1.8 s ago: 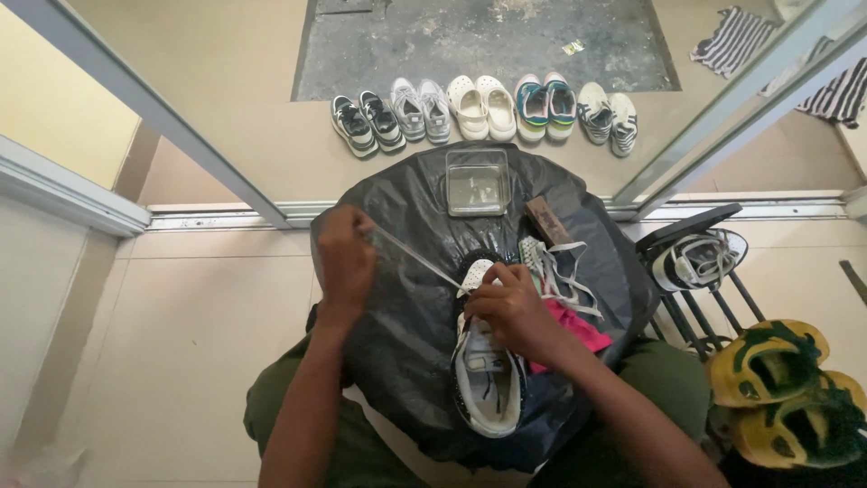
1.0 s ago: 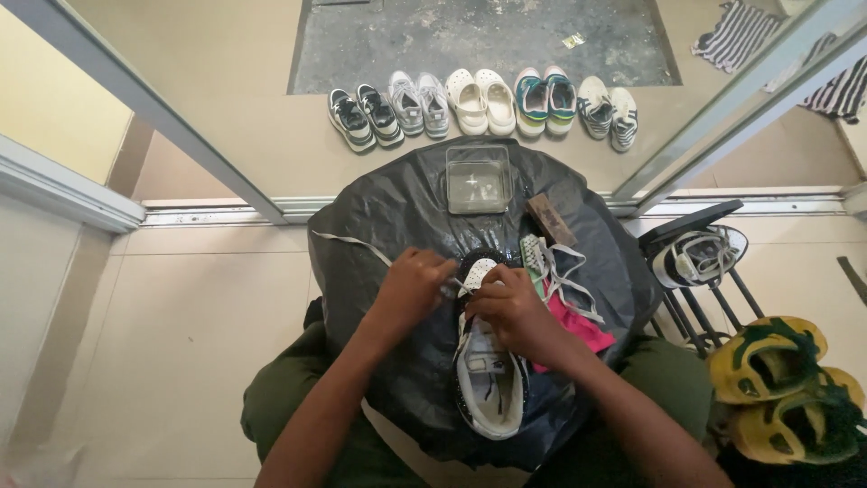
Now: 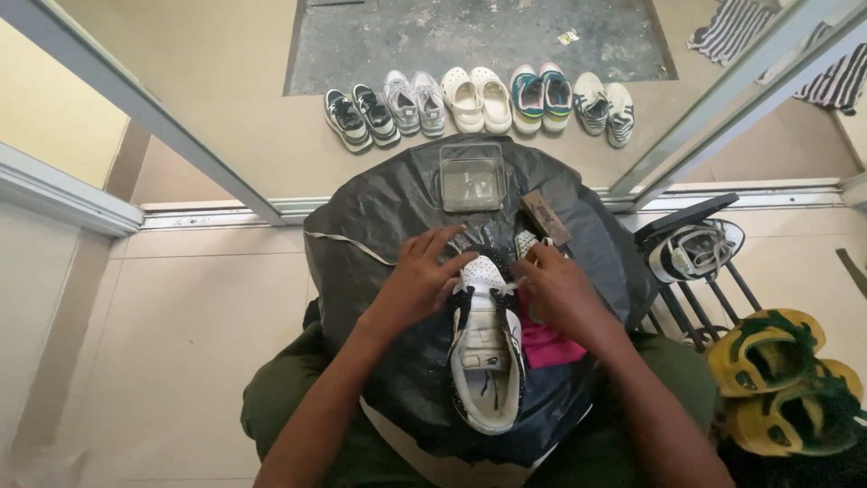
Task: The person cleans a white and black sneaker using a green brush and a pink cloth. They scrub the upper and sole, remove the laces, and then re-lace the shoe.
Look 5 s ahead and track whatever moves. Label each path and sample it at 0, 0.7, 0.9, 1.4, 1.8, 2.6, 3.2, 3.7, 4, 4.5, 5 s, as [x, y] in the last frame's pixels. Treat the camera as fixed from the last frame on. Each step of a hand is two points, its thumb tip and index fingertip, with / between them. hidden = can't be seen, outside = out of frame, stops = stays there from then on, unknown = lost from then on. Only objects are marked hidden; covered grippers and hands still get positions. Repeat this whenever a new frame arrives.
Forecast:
white shoelace: [485, 286] [485, 287] [488, 278] [498, 282] [491, 279] [503, 282] [491, 275] [470, 281] [451, 282] [450, 284] [488, 290]
left hand: [453, 280]/[477, 252] [444, 256]/[451, 242] [483, 278]/[494, 257] [479, 269]/[483, 257] [479, 267]/[486, 255] [469, 259]/[475, 242] [467, 261]/[478, 241] [446, 247]/[464, 240] [394, 221]/[410, 207] [380, 221]/[386, 209] [452, 289]/[459, 269]
right hand: [533, 287]/[519, 277] [573, 240]/[561, 218] [523, 267]/[516, 248] [576, 241]/[575, 218] [494, 287]/[507, 282] [593, 227]/[588, 223] [495, 278]/[493, 265] [467, 297]/[468, 293] [466, 300]/[470, 294] [467, 299]/[469, 293] [555, 239]/[553, 235]

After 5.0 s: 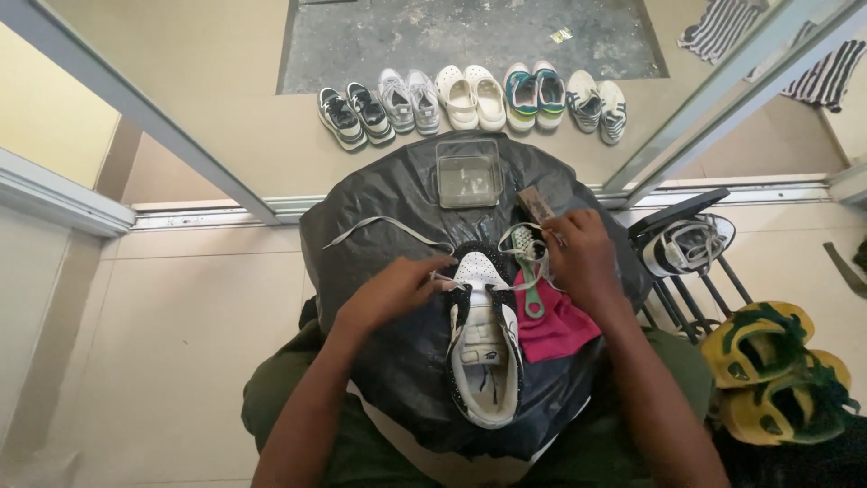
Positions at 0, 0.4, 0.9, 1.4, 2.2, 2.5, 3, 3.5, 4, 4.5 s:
white shoelace: [481, 285] [478, 285] [478, 284] [476, 283] [480, 287] [484, 281] [489, 267] [478, 254] [477, 257] [466, 255]
left hand: [445, 285]/[452, 265] [428, 268]/[432, 240] [353, 244]/[344, 234] [340, 238]/[336, 232] [452, 227]/[448, 220] [466, 245]/[472, 232] [480, 260]/[486, 225] [461, 245]/[469, 226] [464, 236]/[469, 222] [440, 223]/[443, 209]
right hand: [547, 233]/[545, 229] [558, 261]/[542, 256] [520, 255]/[523, 251] [537, 230]/[534, 228] [527, 241]/[535, 229] [526, 254]/[525, 232] [505, 289]/[490, 251] [505, 308]/[483, 271] [514, 313]/[478, 278] [517, 303]/[472, 292]

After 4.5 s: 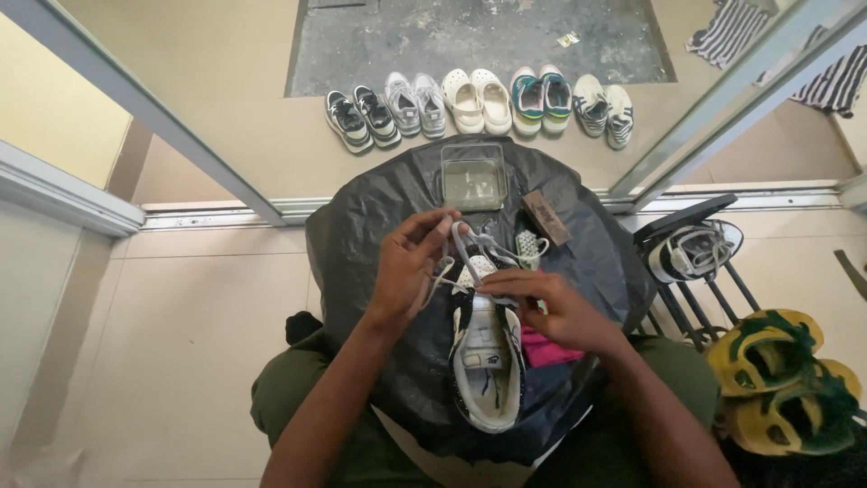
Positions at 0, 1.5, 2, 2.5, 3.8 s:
white shoelace: [471, 255] [497, 238] [495, 243] [490, 245] [497, 251]
left hand: [446, 223]/[449, 209] [417, 207]/[419, 194] [417, 208]/[426, 199] [440, 218]/[447, 211] [499, 269]/[498, 268]
right hand: [521, 304]/[477, 291] [633, 217]/[626, 207] [609, 221]/[609, 210] [529, 266]/[527, 254] [533, 254]/[529, 227]

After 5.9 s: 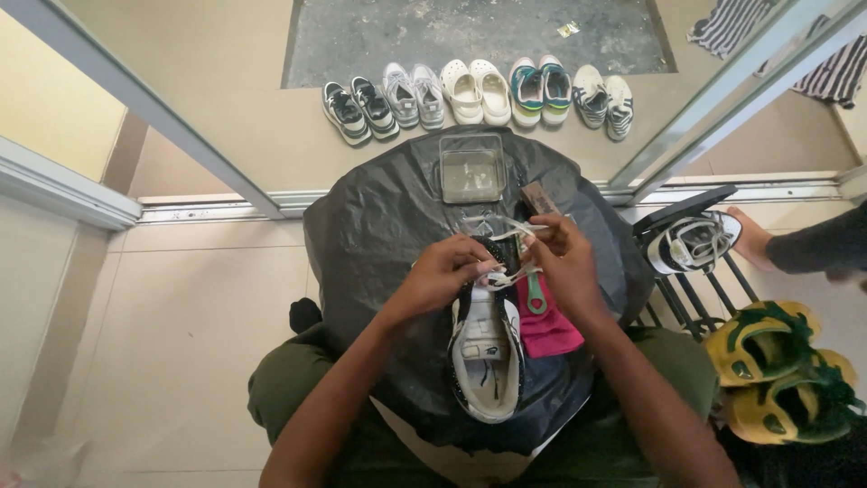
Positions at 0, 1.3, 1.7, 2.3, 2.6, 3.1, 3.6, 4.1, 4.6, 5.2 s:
left hand: [489, 267]/[493, 261] [495, 253]/[496, 242] [498, 258]/[498, 245] [505, 259]/[505, 244] [483, 238]/[484, 233] [457, 274]/[466, 267] [450, 283]/[454, 277] [448, 279]/[461, 264] [426, 253]/[431, 245] [454, 278]/[462, 267]
right hand: [529, 242]/[530, 224] [502, 263]/[503, 243] [503, 262]/[503, 253] [506, 259]/[503, 249] [517, 252]/[518, 239] [508, 263]/[494, 254] [465, 289]/[468, 280] [462, 295]/[469, 284] [466, 292]/[471, 284] [468, 291]/[472, 280]

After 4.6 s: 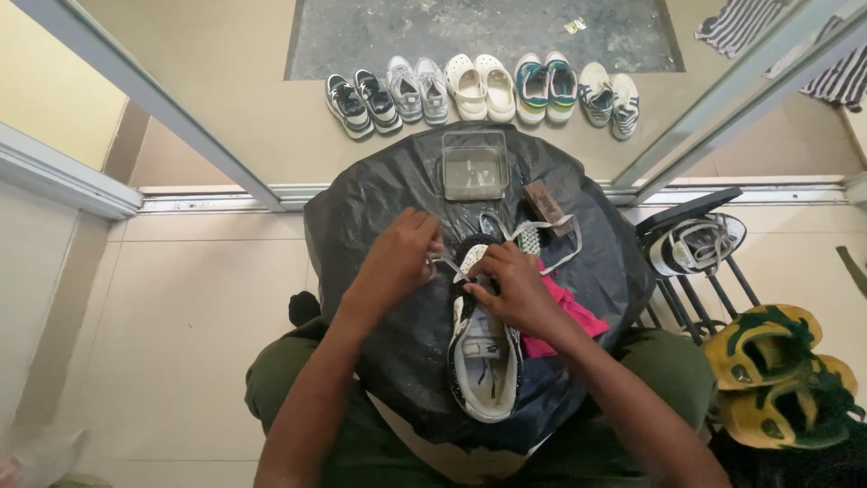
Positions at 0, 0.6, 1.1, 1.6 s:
white shoelace: [501, 244] [503, 242] [500, 243] [483, 252]
left hand: [428, 249]/[433, 242] [456, 275]/[465, 265] [454, 272]/[466, 269] [444, 245]/[456, 240]

